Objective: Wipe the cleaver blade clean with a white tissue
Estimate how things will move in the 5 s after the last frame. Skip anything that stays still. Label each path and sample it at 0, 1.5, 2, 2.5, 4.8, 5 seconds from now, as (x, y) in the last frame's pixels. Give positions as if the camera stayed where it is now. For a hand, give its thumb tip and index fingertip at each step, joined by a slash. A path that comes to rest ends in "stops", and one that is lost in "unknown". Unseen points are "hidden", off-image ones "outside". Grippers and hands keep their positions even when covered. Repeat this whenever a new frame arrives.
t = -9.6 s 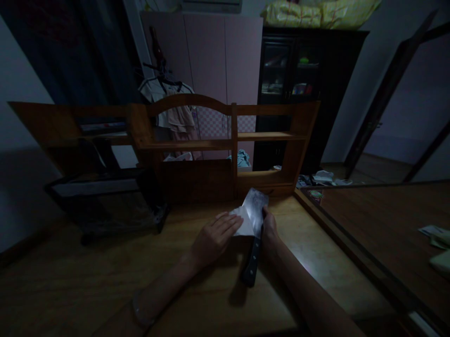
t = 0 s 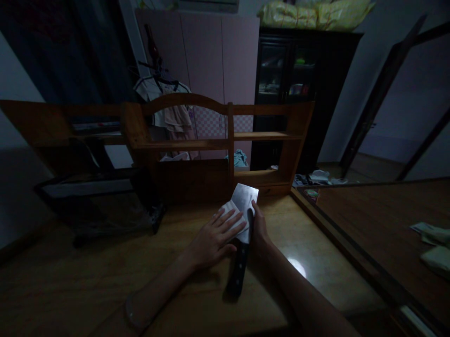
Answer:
steel cleaver with black handle: hidden (237, 232) (239, 230) (234, 223) (237, 220) (241, 224)
left hand: (239, 252)/(247, 224) (228, 233)/(245, 222) (233, 235)/(246, 226) (229, 232)/(241, 220) (229, 235)/(241, 230) (226, 232)/(238, 221)

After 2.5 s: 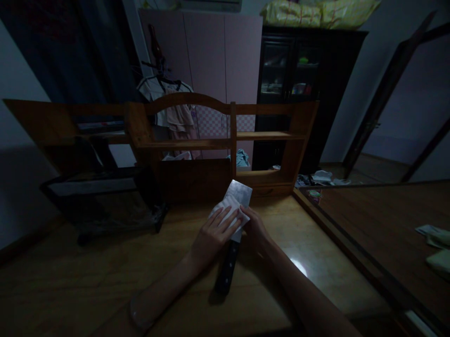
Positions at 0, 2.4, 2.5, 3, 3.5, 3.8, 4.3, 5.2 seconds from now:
steel cleaver with black handle: (236, 223) (239, 220) (242, 224) (242, 235) (241, 234) (240, 233) stops
white tissue: (231, 214) (232, 222) (229, 217) (233, 224) (235, 223) (229, 215) (234, 227) (232, 227)
left hand: (231, 232)/(243, 221) (231, 235)/(243, 230) (228, 232)/(240, 221) (235, 246)/(244, 223) (232, 237)/(246, 223) (229, 232)/(242, 215) (237, 246)/(249, 230) (227, 241)/(241, 235)
right hand: (239, 207)/(236, 208) (246, 203)/(239, 210) (247, 204)/(241, 208) (244, 206)/(240, 210) (251, 200)/(237, 207) (250, 201)/(237, 206) (252, 198)/(237, 205) (253, 198)/(236, 205)

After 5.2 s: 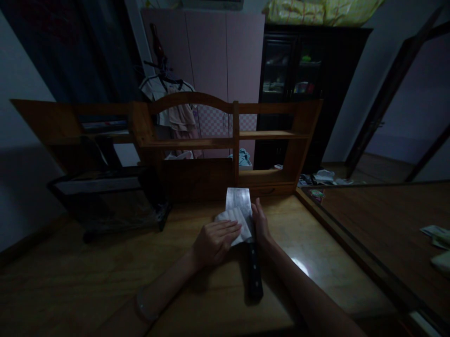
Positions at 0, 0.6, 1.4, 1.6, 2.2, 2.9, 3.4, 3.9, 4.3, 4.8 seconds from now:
left hand: (231, 240)/(245, 234) (236, 247)/(251, 241) (237, 243)/(249, 240) (234, 240)/(244, 240) (235, 251)/(251, 242) (238, 250)/(256, 240) (233, 241)/(245, 228) (237, 248)/(254, 239) (234, 249)/(249, 240) (236, 249)/(252, 238)

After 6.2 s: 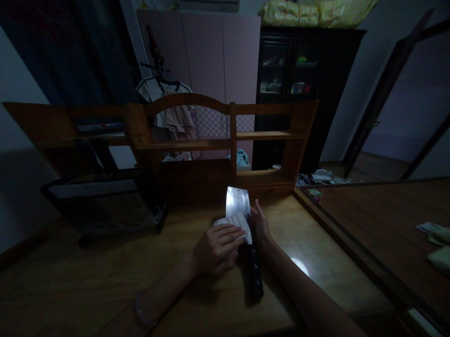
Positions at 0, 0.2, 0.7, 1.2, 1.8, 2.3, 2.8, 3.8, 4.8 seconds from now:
steel cleaver with black handle: (243, 229) (244, 229) (242, 229) (242, 230) (241, 230) (243, 229) (244, 227) (238, 230) (228, 230)
white tissue: (234, 227) (230, 227) (237, 226) (229, 227) (222, 236) (216, 235) (228, 223) (235, 220) (219, 197)
left hand: (234, 256)/(249, 241) (229, 253)/(244, 243) (241, 256)/(254, 239) (230, 249)/(242, 241) (228, 243)/(223, 255) (206, 223)/(220, 234) (231, 234)/(244, 228) (241, 240)/(254, 230) (226, 206)/(228, 192)

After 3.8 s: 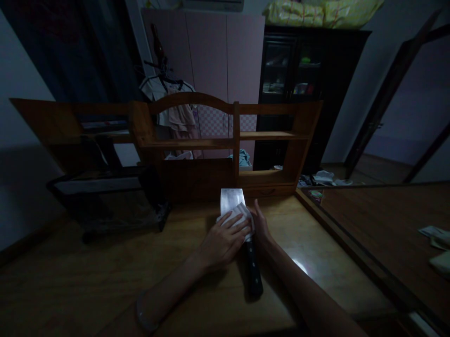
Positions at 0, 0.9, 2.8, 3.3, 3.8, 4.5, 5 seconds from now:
steel cleaver with black handle: (240, 229) (230, 230) (212, 233) (211, 234) (210, 236) (214, 243) (218, 253)
white tissue: (238, 219) (221, 196) (198, 200) (191, 202) (194, 201) (220, 212) (219, 212)
left hand: (243, 239)/(256, 229) (228, 206)/(230, 191) (214, 211)/(212, 212) unknown

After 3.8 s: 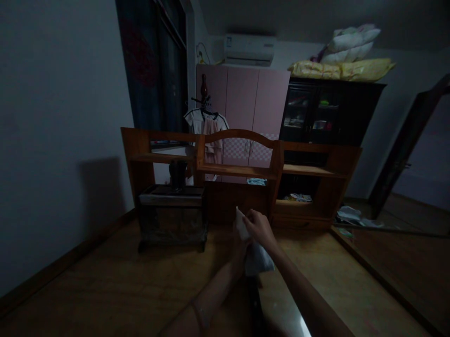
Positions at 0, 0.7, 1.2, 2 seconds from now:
steel cleaver with black handle: (257, 265) (263, 273) (271, 286) (273, 282)
white tissue: (242, 226) (263, 240) (265, 240) (281, 230)
left hand: (255, 232)/(248, 222) (269, 262)/(268, 241) (278, 281)/(282, 261) (279, 284)/(280, 254)
right hand: (246, 218)/(245, 221) (278, 245)/(281, 229) (269, 256)/(261, 237) (287, 243)/(283, 226)

